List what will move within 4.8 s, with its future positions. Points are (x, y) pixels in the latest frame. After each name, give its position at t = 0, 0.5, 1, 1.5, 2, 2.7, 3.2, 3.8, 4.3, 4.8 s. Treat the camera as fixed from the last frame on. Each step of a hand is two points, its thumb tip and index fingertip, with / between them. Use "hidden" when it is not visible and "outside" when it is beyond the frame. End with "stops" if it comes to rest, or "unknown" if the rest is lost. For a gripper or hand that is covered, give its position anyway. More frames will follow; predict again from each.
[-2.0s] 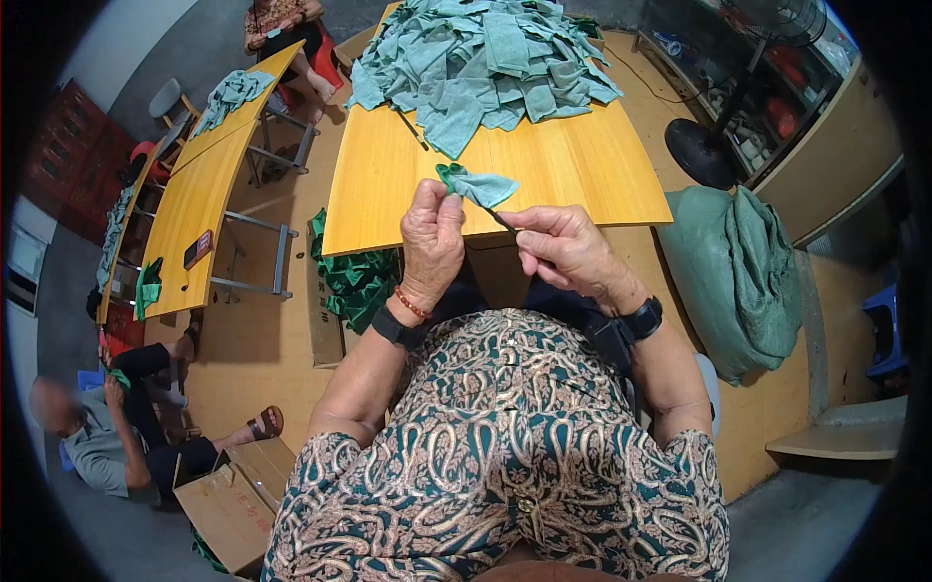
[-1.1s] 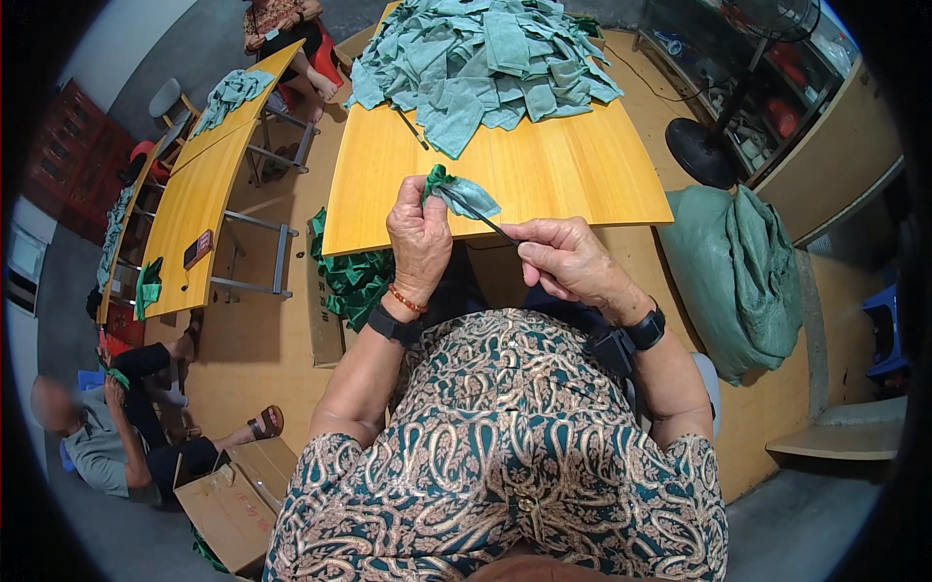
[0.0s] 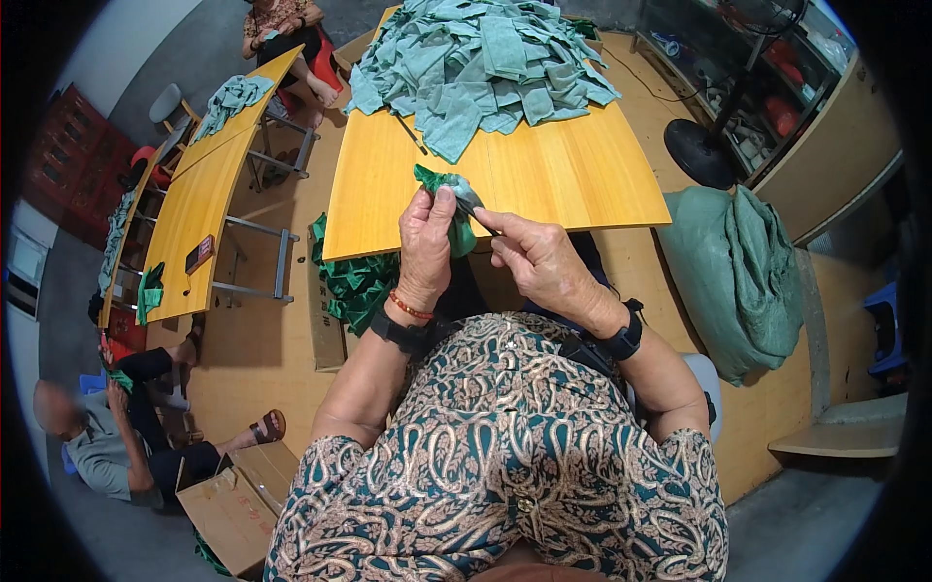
green velvet fabric sleeve: (449, 194) (430, 196) (431, 193) (447, 189) (426, 178) (467, 186) (469, 201) (470, 219) (457, 217) (475, 215)
thin black rod: (491, 228) (491, 226) (482, 231) (485, 230) (485, 234) (495, 220) (497, 242) (506, 234) (500, 236) (513, 234)
left hand: (441, 185)/(459, 187) (417, 191)/(437, 172) (416, 184)/(432, 160) (461, 207)/(432, 173) (434, 192)/(454, 180) (487, 216)/(499, 204) (440, 189)/(475, 174) (493, 219)/(492, 212) (432, 190)/(440, 179) (462, 203)/(469, 194)
right hand: (499, 242)/(480, 215) (525, 255)/(500, 235) (512, 259)/(490, 240) (495, 240)/(476, 222) (508, 251)/(486, 236) (503, 228)/(489, 220) (511, 245)/(496, 249) (516, 237)/(505, 238) (525, 246)/(512, 251) (531, 238)/(515, 244)

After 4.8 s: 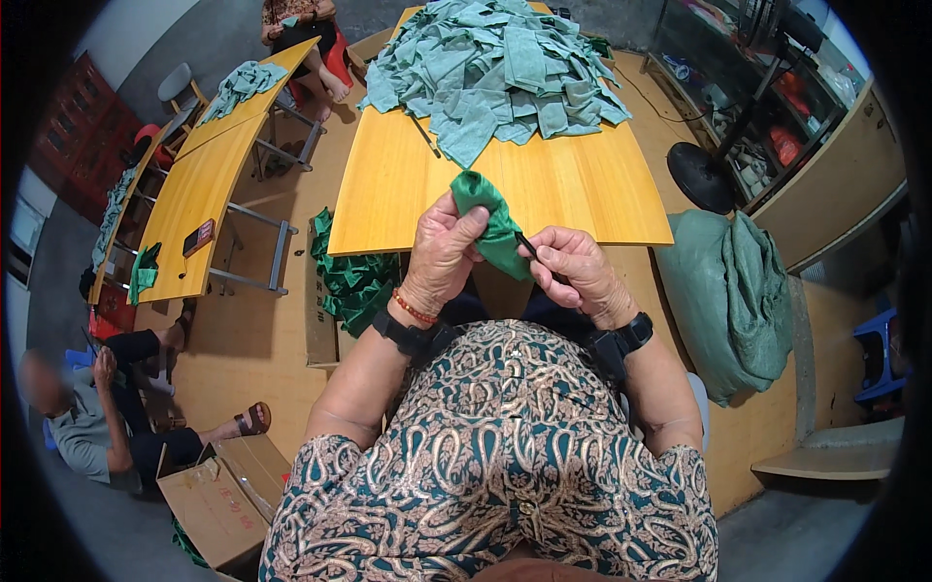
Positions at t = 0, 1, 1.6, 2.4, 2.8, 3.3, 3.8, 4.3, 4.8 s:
green velvet fabric sleeve: (491, 223) (492, 233) (490, 225) (491, 225) (494, 224) (476, 214) (495, 223) (441, 205) (445, 217)
thin black rod: (526, 244) (531, 252) (526, 255) (530, 256) (528, 254) (521, 250) (525, 259) (540, 201) (506, 206)
left hand: (480, 209)/(486, 201) (471, 198)/(471, 191) (487, 210)/(479, 194) (475, 200)/(477, 191) (489, 213)/(492, 201) (455, 186)/(454, 186) (500, 216)/(505, 213) (412, 174)/(426, 173) (399, 178)/(407, 173)
right hand: (543, 249)/(527, 254) (545, 252)/(529, 261) (541, 253)/(526, 259) (544, 255)/(530, 260) (543, 252)/(530, 259) (539, 260)/(525, 263) (539, 259)/(524, 263) (519, 233)/(517, 222) (492, 246)/(487, 245)

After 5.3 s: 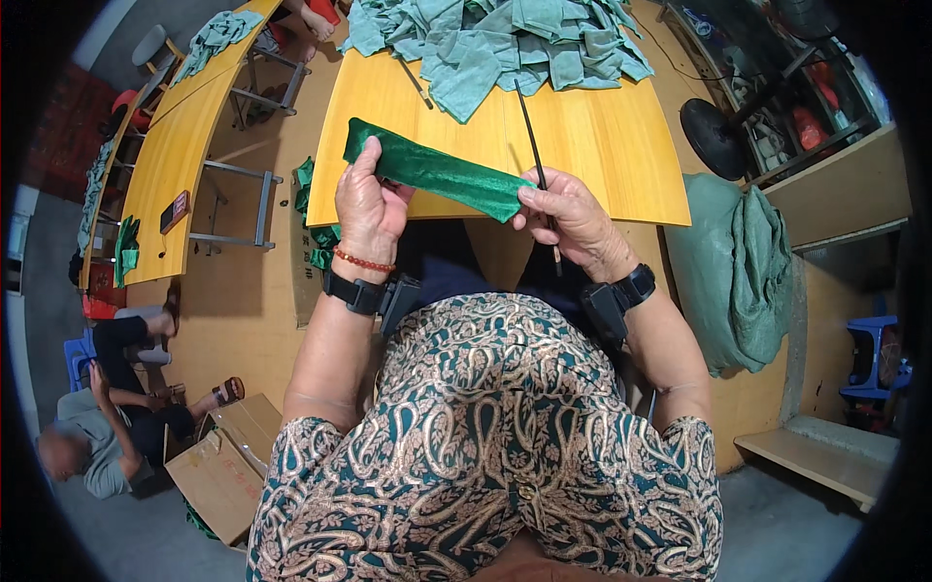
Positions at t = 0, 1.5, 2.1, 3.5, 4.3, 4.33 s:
green velvet fabric sleeve: (440, 172) (345, 293) hidden hidden hidden hidden
thin black rod: (539, 172) (612, 130) (611, 172) (536, 210) (550, 201) (553, 201)
green velvet fabric sleeve: hidden (536, 168) (533, 191) (513, 212) (515, 219) (515, 219)
left hand: (372, 136)/(377, 137) (321, 298)/(323, 300) (483, 237)/(513, 235) (497, 217)/(500, 222) (509, 229)/(507, 227) (509, 231)/(507, 228)
right hand: (523, 191)/(522, 190) (595, 151)/(595, 141) (568, 211)/(566, 189) (522, 246)/(536, 231) (526, 230)/(527, 236) (526, 228)/(527, 234)

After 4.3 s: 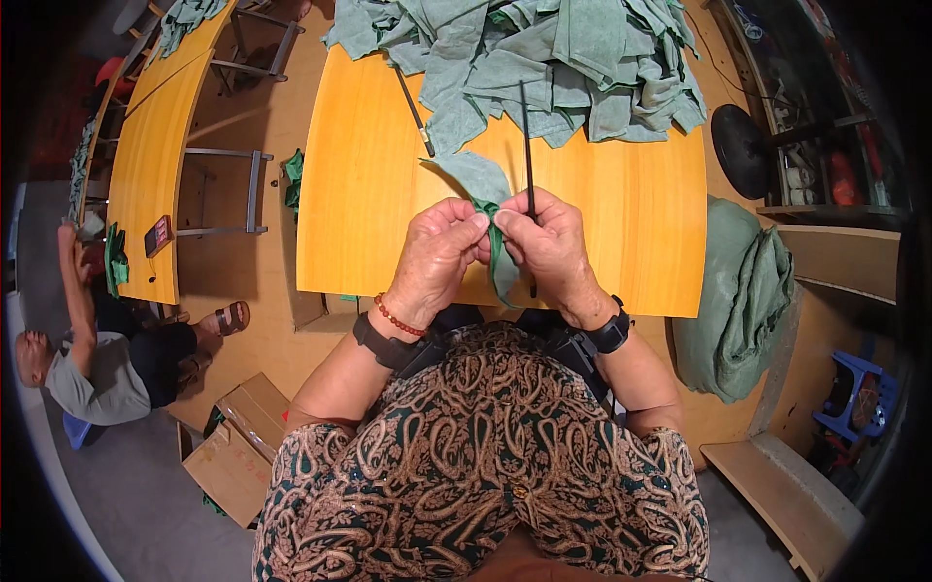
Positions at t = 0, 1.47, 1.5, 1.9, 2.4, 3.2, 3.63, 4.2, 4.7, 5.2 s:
thin black rod: (530, 189) (532, 179) (530, 178) (533, 177) (527, 187) (521, 180) (518, 187) (519, 192) (514, 203) (514, 202)
green velvet fabric sleeve: (488, 207) (478, 208) (479, 210) (483, 220) (485, 233) (493, 223) (497, 247) (512, 266) (472, 235) (482, 241)
left hand: (481, 219)/(479, 214) (476, 210)/(490, 203) (476, 210)/(490, 203) (470, 211)/(491, 212) (467, 216)/(495, 210) (481, 205)/(474, 169) (484, 223)/(493, 188) (500, 227)/(490, 206) (477, 203)/(467, 201) (482, 211)/(466, 195)
right hand: (500, 217)/(500, 222) (498, 214)/(502, 216) (497, 214)/(501, 216) (501, 208)/(502, 213) (501, 218)/(500, 225) (507, 193)/(498, 207) (508, 197)/(500, 217) (511, 207)/(499, 223) (506, 208)/(508, 238) (503, 215)/(508, 241)

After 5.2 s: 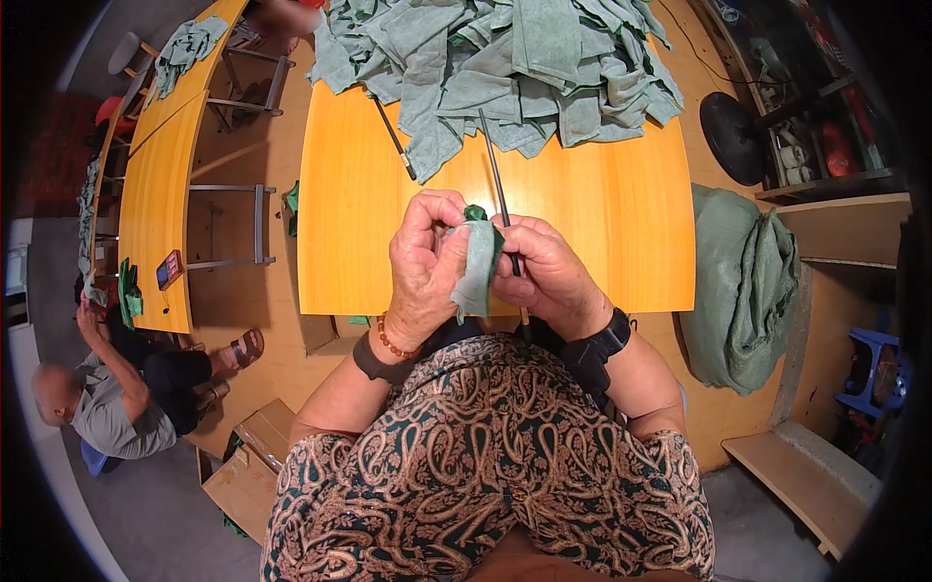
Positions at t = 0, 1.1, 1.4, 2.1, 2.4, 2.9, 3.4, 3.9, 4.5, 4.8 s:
thin black rod: (505, 218) (490, 260) (488, 265) (484, 276) (491, 283) (481, 278) (476, 258) (478, 258) (494, 264) (488, 265)
green velvet fabric sleeve: (478, 259) (422, 231) (484, 214) (436, 237) (444, 241) (449, 237) (446, 219) (445, 222) (438, 213) (438, 216)
left hand: (475, 230)/(458, 216) (443, 212)/(425, 198) (446, 215)/(438, 211) (413, 206)/(408, 201) (419, 213)/(411, 208) (419, 223)/(414, 220) (420, 212)/(410, 206) (424, 211)/(407, 210) (417, 204)/(407, 203) (423, 214)/(414, 213)
right hand: (497, 232)/(503, 257) (505, 279)/(479, 266) (496, 273)/(469, 274) (502, 292)/(476, 291) (502, 292)/(475, 291) (492, 290)/(468, 287) (484, 275)/(466, 259) (490, 275)/(471, 257) (517, 288)/(494, 282) (507, 284)/(483, 280)

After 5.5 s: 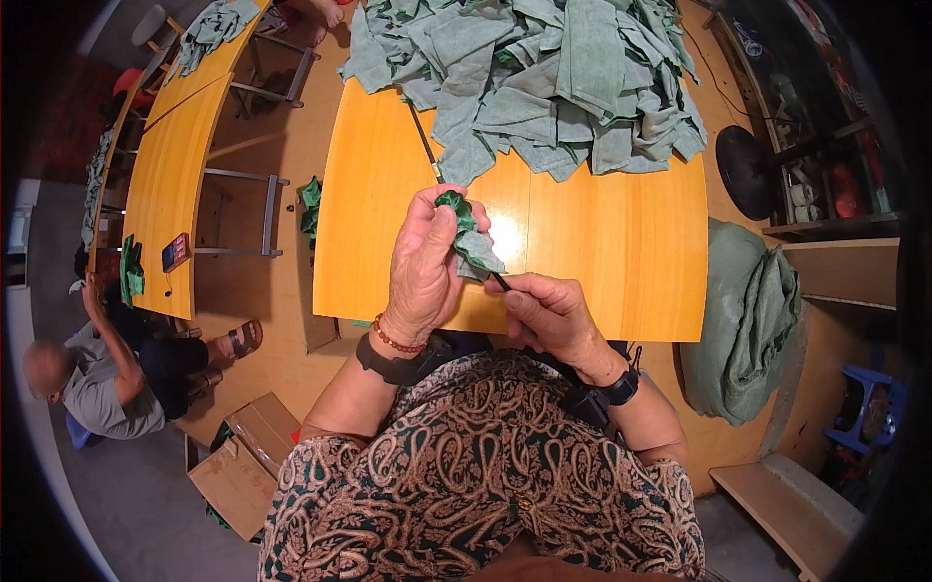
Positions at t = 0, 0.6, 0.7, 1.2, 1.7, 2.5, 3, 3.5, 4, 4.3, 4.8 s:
thin black rod: (501, 282) (504, 279) (501, 281) (503, 267) (513, 274) (517, 276) (512, 275) (508, 260) (530, 283) (509, 277) (506, 251)
green velvet fabric sleeve: (469, 240) (452, 240) (456, 242) (476, 233) (467, 232) (466, 227) (469, 227) (478, 220) (470, 216) (470, 223) (479, 210)
left hand: (439, 204)/(459, 194) (432, 198)/(468, 180) (440, 202)/(475, 185) (457, 214)/(493, 199) (444, 200)/(482, 183) (404, 197)/(478, 174) (454, 208)/(471, 182) (462, 218)/(489, 196) (441, 199)/(473, 184) (450, 207)/(473, 187) (472, 225)/(499, 221)
right hand: (509, 299)/(490, 290) (524, 305)/(502, 299) (521, 304)/(499, 299) (511, 285)/(495, 290) (531, 297)/(509, 293) (537, 294)/(512, 280) (531, 298)/(509, 290) (519, 278)/(503, 273) (549, 304)/(531, 296) (528, 299)/(510, 294) (518, 261)/(503, 270)

